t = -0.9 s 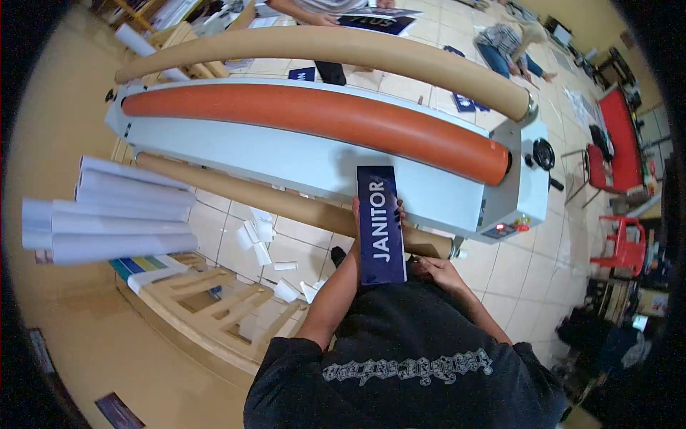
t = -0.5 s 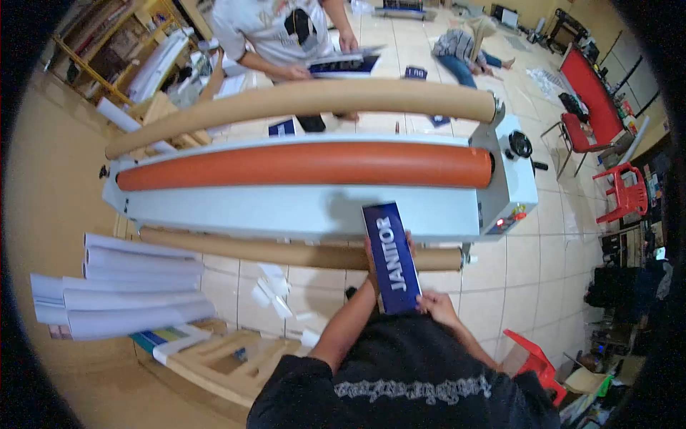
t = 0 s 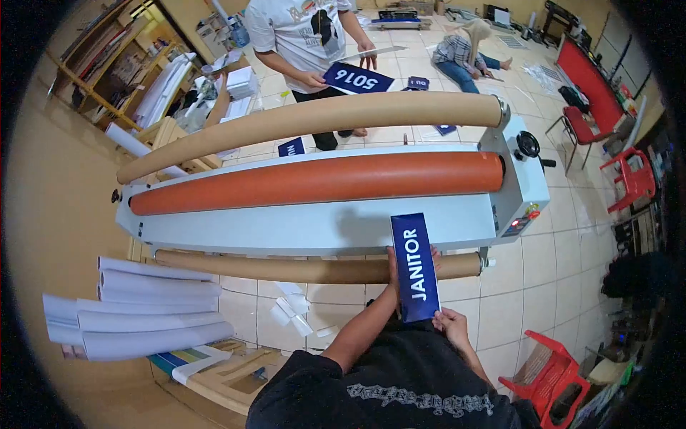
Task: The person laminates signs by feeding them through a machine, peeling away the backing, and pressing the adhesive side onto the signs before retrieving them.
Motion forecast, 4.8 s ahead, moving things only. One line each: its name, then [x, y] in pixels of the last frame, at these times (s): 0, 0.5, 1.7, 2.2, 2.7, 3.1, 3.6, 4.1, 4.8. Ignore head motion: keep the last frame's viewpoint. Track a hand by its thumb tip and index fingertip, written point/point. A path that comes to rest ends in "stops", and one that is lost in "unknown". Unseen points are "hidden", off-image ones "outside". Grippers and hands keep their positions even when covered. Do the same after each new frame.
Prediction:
dark blue JANITOR sign: [415, 267] [415, 231] [412, 223] [327, 277] [283, 317] [282, 324] [356, 261] [433, 235] [425, 210]
left hand: [388, 246]/[429, 245] [386, 274]/[391, 276] [409, 261]/[395, 221] [326, 290]/[329, 285] [286, 329]/[287, 323] [285, 334]/[287, 328] [347, 271]/[354, 268] [412, 275]/[405, 253] [425, 254]/[417, 220]
right hand: [437, 312]/[435, 310] [433, 272]/[437, 270] [426, 264]/[429, 261] [372, 300]/[371, 294] [326, 308]/[323, 303] [324, 312]/[322, 309] [396, 295]/[397, 293] [451, 280]/[451, 279] [445, 258]/[446, 244]

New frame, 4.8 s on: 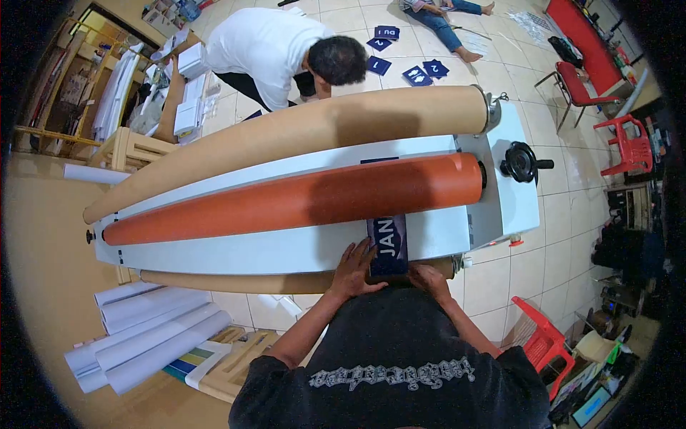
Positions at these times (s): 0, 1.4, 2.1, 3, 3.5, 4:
dark blue JANITOR sign: [387, 227] [380, 223] [373, 223] stops
left hand: [385, 284]/[376, 246] [380, 271]/[365, 237] [372, 265]/[357, 232] [372, 262]/[354, 231] unknown
right hand: [411, 278]/[412, 264] [405, 268]/[404, 256] [397, 263]/[394, 251] stops

